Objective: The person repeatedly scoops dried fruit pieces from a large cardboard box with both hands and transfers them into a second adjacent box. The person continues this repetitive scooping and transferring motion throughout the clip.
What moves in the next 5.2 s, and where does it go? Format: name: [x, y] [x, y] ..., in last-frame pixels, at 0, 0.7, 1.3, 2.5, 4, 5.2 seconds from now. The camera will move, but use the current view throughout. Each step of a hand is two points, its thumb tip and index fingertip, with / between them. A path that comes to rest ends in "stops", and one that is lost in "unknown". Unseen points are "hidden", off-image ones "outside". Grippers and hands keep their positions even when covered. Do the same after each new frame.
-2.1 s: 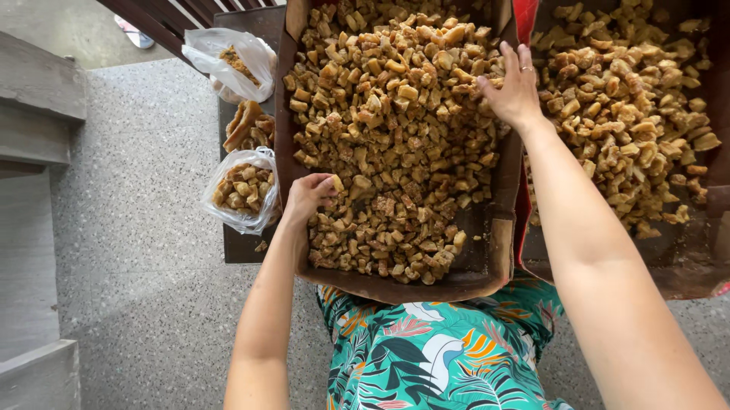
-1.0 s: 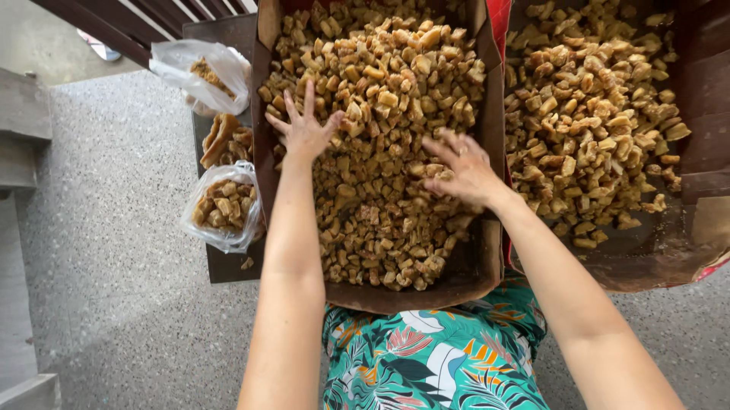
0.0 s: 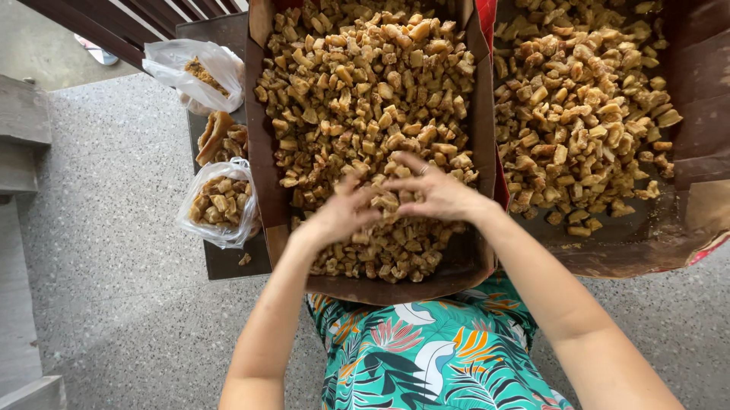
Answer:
handful of golden dried fruit pieces: hidden hidden hidden [460, 199] [424, 219] [398, 226]
left hand: [378, 216]/[371, 187] [364, 176]/[353, 148] [365, 246]/[371, 221] [410, 193]/[400, 159] [361, 205]/[362, 186] [362, 211]/[372, 206]
right hand: [399, 214]/[384, 183] [403, 179]/[412, 143] [413, 229]/[415, 197] [484, 182]/[459, 184] [430, 196]/[416, 190] [407, 216]/[391, 217]

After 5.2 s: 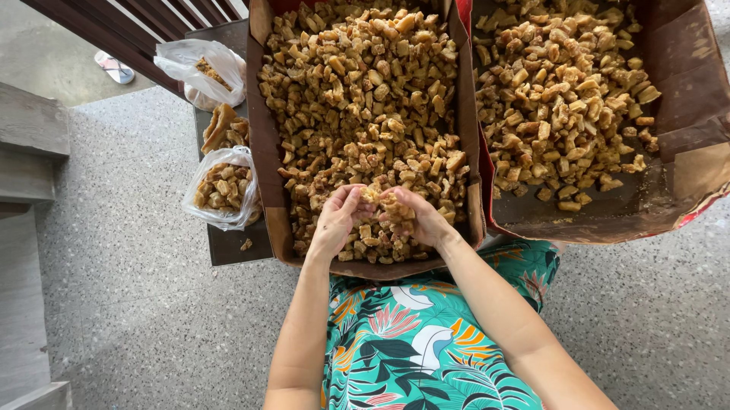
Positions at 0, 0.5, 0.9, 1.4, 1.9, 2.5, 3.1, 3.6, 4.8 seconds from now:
handful of golden dried fruit pieces: [390, 204] [382, 209] [392, 214] [394, 209] [402, 204] [413, 200] [411, 202] [406, 204] hidden
left hand: [355, 190]/[366, 187] [360, 196]/[373, 193] [351, 192]/[366, 187] [377, 199]/[376, 198] [381, 202]/[385, 189] [352, 188]/[354, 167] [392, 203]/[389, 186] [377, 197]/[386, 184] [392, 198]/[376, 184]
right hand: [397, 192]/[384, 196] [384, 207]/[375, 206] [396, 191]/[378, 205] [400, 186]/[380, 183] [419, 179]/[396, 177] [439, 168]/[408, 168] [438, 169]/[401, 165] [436, 171]/[398, 169] [412, 182]/[408, 175]

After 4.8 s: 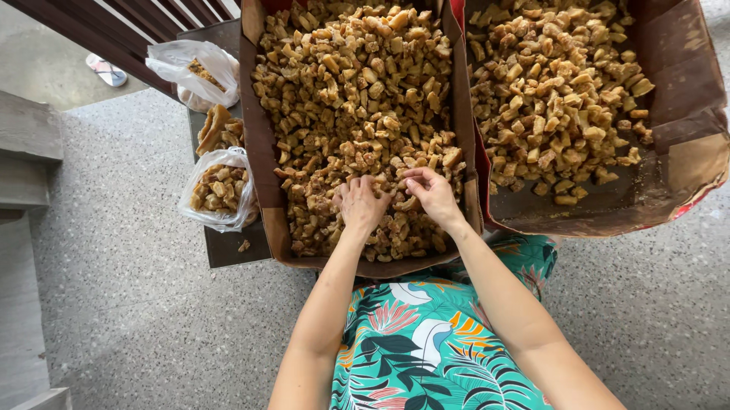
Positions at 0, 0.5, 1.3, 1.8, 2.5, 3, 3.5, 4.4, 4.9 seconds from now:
handful of golden dried fruit pieces: hidden [379, 196] [433, 175] [386, 198] [382, 199] [402, 206] [462, 176] [401, 188] [402, 193]
left hand: [388, 196]/[373, 182] [362, 193]/[373, 184] [383, 202]/[375, 189] [372, 195]/[378, 187] [370, 190]/[375, 195] [386, 199]/[391, 190] [431, 241]/[430, 203] [390, 200]/[389, 170] [384, 189]/[387, 150]
right hand: [408, 179]/[404, 172] [401, 180]/[387, 181] [448, 164]/[437, 165] [390, 190]/[378, 188] [387, 200]/[380, 201] [418, 175]/[391, 179] [490, 149]/[465, 145] [424, 160]/[396, 160] [425, 164]/[395, 159]

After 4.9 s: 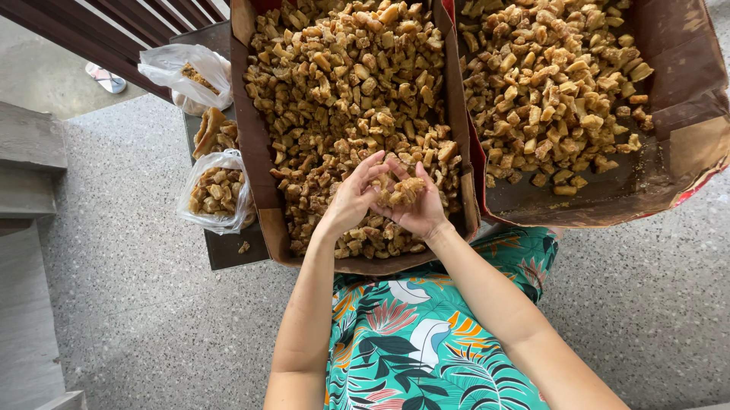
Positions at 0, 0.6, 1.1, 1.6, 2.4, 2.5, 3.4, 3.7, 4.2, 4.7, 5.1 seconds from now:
handful of golden dried fruit pieces: [398, 191] [399, 194] [387, 198] [399, 187] [394, 191] [392, 190] [410, 179] [423, 180] [387, 195] [387, 198] [401, 192]
left hand: [379, 188]/[381, 149] [343, 172]/[357, 161] [375, 188]/[375, 174] [392, 194]/[386, 172] [377, 173]/[378, 177] [374, 172]/[373, 180] [360, 176]/[362, 159] [362, 185]/[359, 167] [365, 180]/[372, 178] [373, 186]/[376, 183] [382, 194]/[382, 178]
right hand: [421, 161]/[390, 158] [405, 165]/[385, 173] [387, 180]/[376, 182] [407, 170]/[389, 166] [424, 162]/[389, 166] [412, 169]/[387, 169] [430, 160]/[409, 154] [446, 156]/[426, 154] [401, 178]/[384, 176] [389, 188]/[379, 184] [415, 171]/[390, 172]

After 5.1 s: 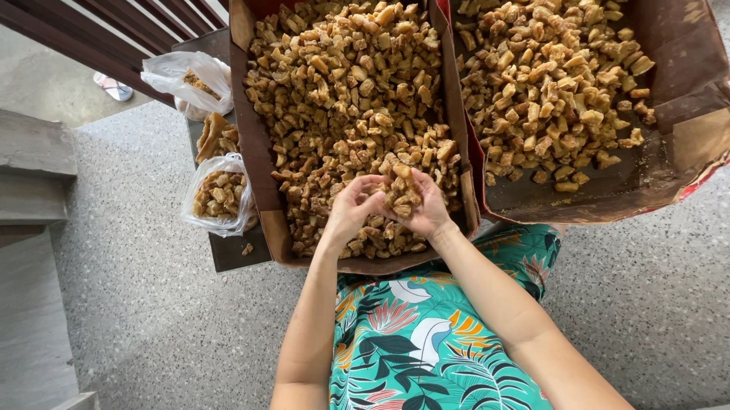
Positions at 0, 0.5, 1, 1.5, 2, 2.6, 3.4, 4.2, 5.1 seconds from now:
handful of golden dried fruit pieces: [401, 191] [458, 156] hidden hidden hidden hidden hidden hidden hidden
handful of golden dried fruit pieces: hidden hidden hidden [376, 195] [396, 189] [428, 182] [389, 203] [428, 193] [394, 199]
left hand: [382, 194]/[382, 178] [347, 196]/[339, 175] [359, 203]/[360, 192] [364, 187]/[362, 175] [360, 181]/[364, 170] [370, 199]/[371, 180] [377, 203]/[379, 189] [402, 169]/[407, 141] [374, 178]/[377, 167]
right hand: [415, 170]/[390, 172] [480, 134]/[461, 131] [494, 111]/[500, 97] [378, 198]/[373, 188] [407, 184]/[384, 178] [434, 169]/[423, 164] [389, 191]/[384, 198] [435, 169]/[422, 174] [412, 165]/[387, 171]

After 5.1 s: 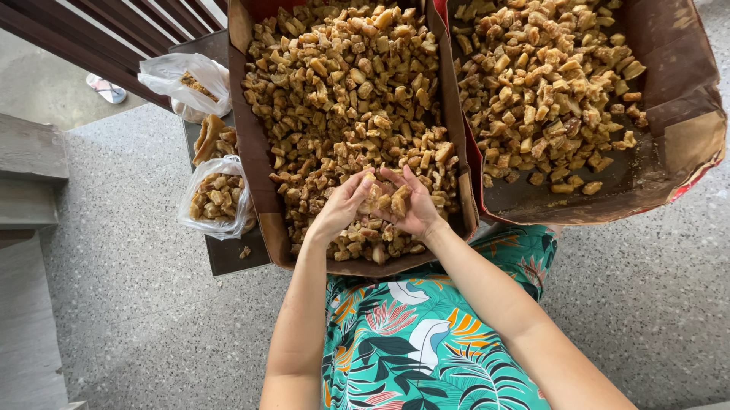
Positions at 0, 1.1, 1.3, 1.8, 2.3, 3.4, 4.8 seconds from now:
handful of golden dried fruit pieces: [391, 200] [404, 199] [408, 194] [423, 186] [411, 196] [418, 190] [420, 192]
left hand: [371, 180]/[374, 169] [393, 200]/[394, 161] [366, 185]/[364, 152] [368, 218]/[367, 204] [391, 188]/[395, 179] [360, 181]/[362, 165] [322, 214]/[320, 202]
right hand: [409, 167]/[384, 173] [414, 162]/[388, 174] [432, 166]/[404, 165] [437, 170]/[420, 157] [431, 166]/[399, 166] [444, 163]/[415, 159] [436, 167]/[410, 163]

